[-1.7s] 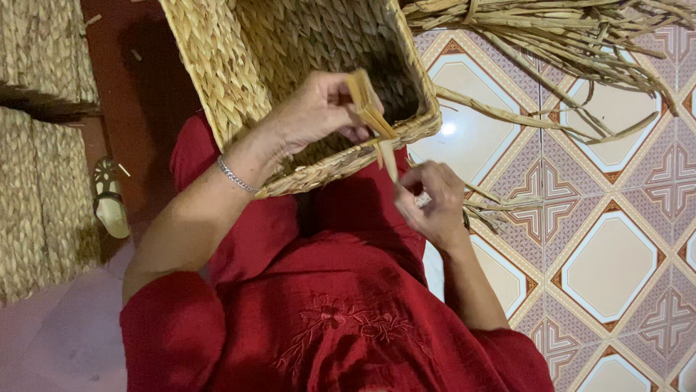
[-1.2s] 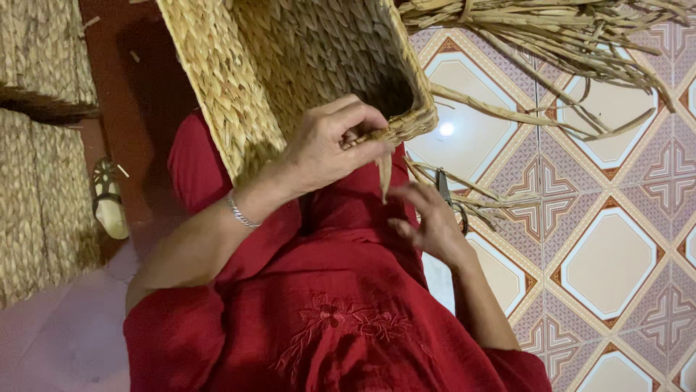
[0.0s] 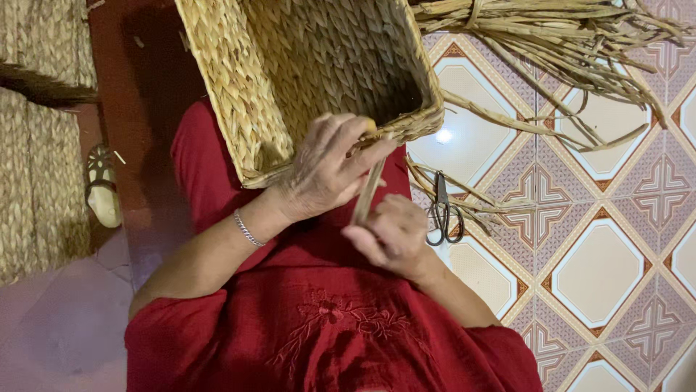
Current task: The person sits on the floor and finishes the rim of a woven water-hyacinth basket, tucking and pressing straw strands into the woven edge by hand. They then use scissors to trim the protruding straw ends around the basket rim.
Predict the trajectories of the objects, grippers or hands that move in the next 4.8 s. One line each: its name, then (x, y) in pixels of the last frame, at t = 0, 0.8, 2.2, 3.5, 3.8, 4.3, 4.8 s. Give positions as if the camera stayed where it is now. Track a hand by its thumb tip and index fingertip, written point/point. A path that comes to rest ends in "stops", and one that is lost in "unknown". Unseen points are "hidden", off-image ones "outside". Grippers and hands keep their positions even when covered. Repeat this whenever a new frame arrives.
rectangular woven basket: (310, 74) (312, 74) (314, 62) (309, 51) (303, 47) (305, 54) (310, 60)
flat water-hyacinth strand: (370, 191) (320, 74) (343, 99) (357, 89) (342, 97) (391, 157) (394, 159)
left hand: (372, 171)/(381, 142) (298, 42)/outside (376, 111)/(368, 90) (385, 115)/(383, 103) (377, 111)/(382, 100) (360, 113)/(374, 107) (384, 125)/(382, 119)
right hand: (345, 229)/(370, 231) (376, 154)/(385, 154) (392, 130)/(409, 131) (384, 125)/(394, 122) (382, 127)/(390, 129) (413, 198)/(409, 199) (395, 166)/(394, 154)

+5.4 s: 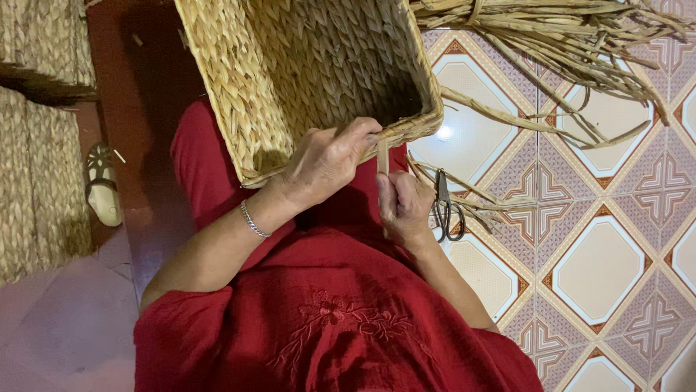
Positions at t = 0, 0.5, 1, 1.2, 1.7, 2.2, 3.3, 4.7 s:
flat water-hyacinth strand: (383, 159) (367, 188) (309, 113) (326, 101) (351, 171) (363, 172) (429, 186) (391, 133)
left hand: (372, 141)/(376, 125) (375, 181)/(379, 156) (346, 130)/(338, 134) (348, 141)/(333, 138) (331, 124)/(322, 123) (335, 154)/(366, 127) (371, 142)/(377, 136) (378, 126)/(392, 125)
right hand: (379, 175)/(387, 182) (355, 216)/(371, 209) (375, 168)/(371, 153) (364, 167)/(370, 141) (372, 155)/(377, 169) (379, 148)/(389, 162) (464, 218)/(456, 202) (398, 132)/(406, 146)

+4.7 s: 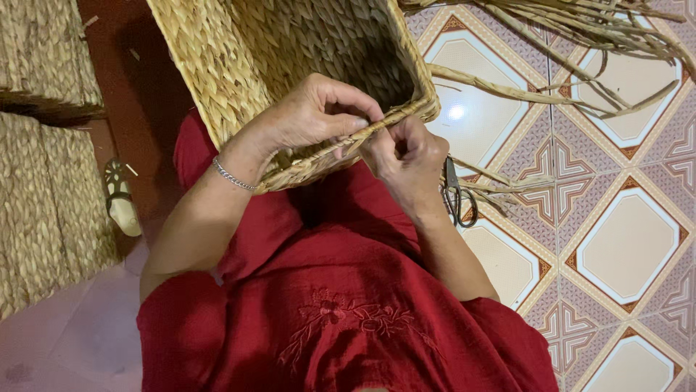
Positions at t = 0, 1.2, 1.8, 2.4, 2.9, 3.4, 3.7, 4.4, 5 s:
rectangular woven basket: (296, 74) (288, 71) (285, 73) (283, 70) (283, 68) (286, 63) (284, 63) stops
flat water-hyacinth strand: (375, 131) (333, 67) (341, 60) (386, 57) (367, 58) (367, 111) (376, 116) (359, 123) (349, 121)
left hand: (361, 125)/(376, 123) (299, 13)/(306, 11) (361, 104)/(367, 99) (385, 72)/(383, 73) (357, 24)/(372, 14) (378, 99)/(381, 98) (377, 116)/(385, 109) (383, 118)/(382, 113) (383, 115)/(377, 111)
right hand: (383, 129)/(394, 143) (401, 131)/(440, 92) (345, 154)/(433, 81) (350, 136)/(425, 86) (391, 136)/(423, 82) (396, 124)/(421, 81) (395, 123)/(420, 83) (397, 127)/(412, 121) (396, 127)/(409, 119)

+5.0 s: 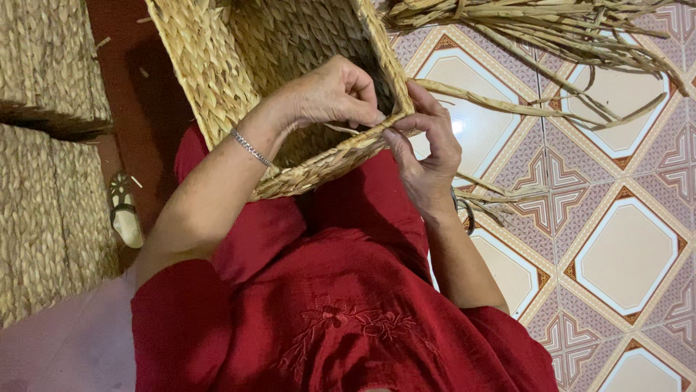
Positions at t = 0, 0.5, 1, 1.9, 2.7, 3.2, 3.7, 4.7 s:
rectangular woven basket: (281, 78) (277, 73) (285, 71) (293, 80) (300, 92) (308, 86) (302, 89) (308, 87)
flat water-hyacinth strand: (343, 128) (345, 130) (394, 128) (440, 128) (394, 165) (391, 167) (386, 170) (377, 126)
left hand: (374, 122)/(369, 119) (375, 121)/(375, 120) (385, 154)/(370, 79) (384, 144)/(372, 130) (354, 173)/(345, 162) (370, 153)/(373, 143) (368, 154)/(370, 147) (354, 114)/(354, 112)
right hand: (387, 133)/(398, 124) (378, 130)/(395, 122) (417, 149)/(427, 150) (489, 121)/(479, 117) (431, 130)/(417, 130) (405, 144)/(400, 139) (390, 150)/(397, 135) (411, 157)/(409, 125)

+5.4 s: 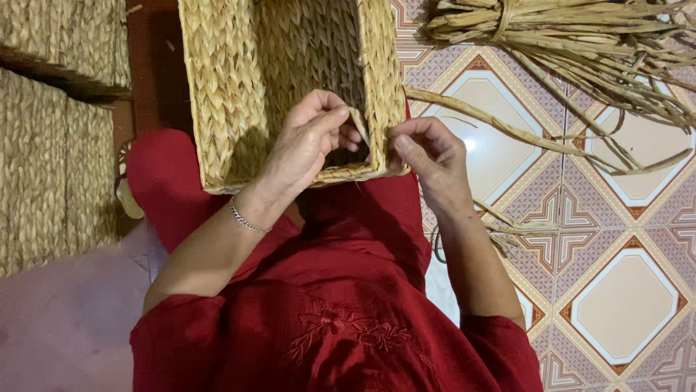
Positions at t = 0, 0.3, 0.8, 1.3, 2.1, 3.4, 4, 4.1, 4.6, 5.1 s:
rectangular woven basket: (294, 87) (291, 82) (291, 77) (290, 80) (290, 79) (297, 69) (308, 87) (310, 90) (306, 99) (285, 143)
flat water-hyacinth strand: (360, 125) (360, 127) (363, 140) (361, 144) (370, 141) (383, 114) hidden hidden hidden hidden
left hand: (343, 108)/(345, 109) (346, 110)/(351, 107) (354, 125)/(359, 120) (361, 131)/(358, 132) (372, 142)/(366, 141) (371, 113)/(376, 98) (375, 114)/(387, 102) (359, 133)/(370, 123) (337, 179)/(329, 167) (290, 211)/(285, 209)
right hand: (399, 142)/(398, 133) (386, 127)/(391, 123) (382, 125)/(392, 120) (381, 125)/(385, 120) (386, 108)/(392, 109) (389, 101)/(401, 81) (423, 98)/(423, 86) (430, 101)/(426, 91) (473, 118)/(472, 120) (472, 225)/(476, 227)

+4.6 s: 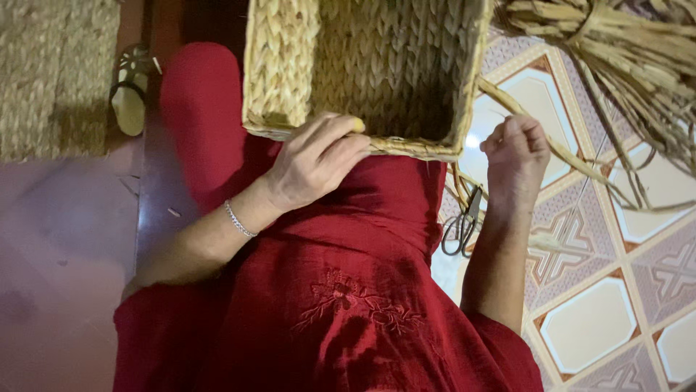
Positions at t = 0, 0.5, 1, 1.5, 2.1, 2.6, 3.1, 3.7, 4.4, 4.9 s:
rectangular woven basket: (364, 60) (332, 102) (338, 84) (351, 69) (355, 61) (354, 59) (353, 55) (344, 25) (354, 20) (350, 19)
black metal scissors: (465, 223) (449, 239) (458, 230) (449, 229) (394, 195) (386, 197) (390, 198) (475, 129) (464, 115) (473, 119)
left hand: (372, 151)/(369, 138) (319, 172)/(319, 170) (343, 161)/(354, 158) (360, 154)/(370, 152) (365, 153)/(373, 153) (364, 153)/(370, 156) (362, 173)/(366, 181) (418, 114)/(404, 58) (413, 116)/(410, 91) (433, 72)/(420, 70)
right hand: (510, 121)/(508, 123) (469, 221)/(472, 224) (451, 235)/(472, 224) (478, 240)/(457, 205) (419, 197)/(425, 176) (412, 196)/(419, 156) (413, 223)/(418, 175) (433, 162)/(469, 116) (422, 149)/(448, 102) (425, 156)/(460, 104)

